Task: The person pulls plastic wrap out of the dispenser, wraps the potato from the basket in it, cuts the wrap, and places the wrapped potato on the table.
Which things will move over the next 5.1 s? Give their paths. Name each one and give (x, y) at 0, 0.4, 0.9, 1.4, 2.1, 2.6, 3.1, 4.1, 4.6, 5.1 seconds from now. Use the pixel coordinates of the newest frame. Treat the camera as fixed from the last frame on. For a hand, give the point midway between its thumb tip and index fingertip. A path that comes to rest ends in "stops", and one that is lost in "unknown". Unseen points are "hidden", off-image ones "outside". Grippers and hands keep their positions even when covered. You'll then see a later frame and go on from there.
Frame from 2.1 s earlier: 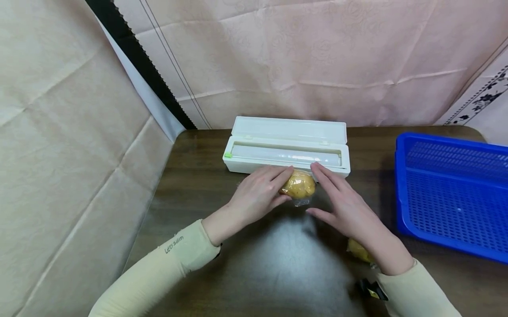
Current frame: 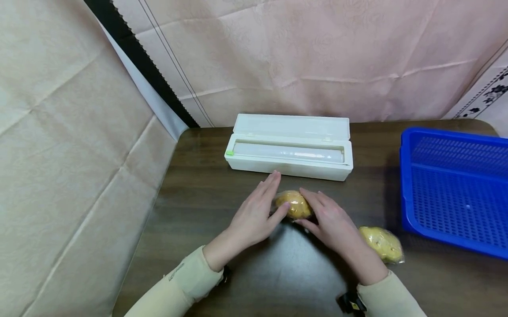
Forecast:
left hand: (283, 189) (275, 196) (274, 204) (279, 203) (279, 197) (275, 189) (271, 188) (275, 187) (280, 188) unknown

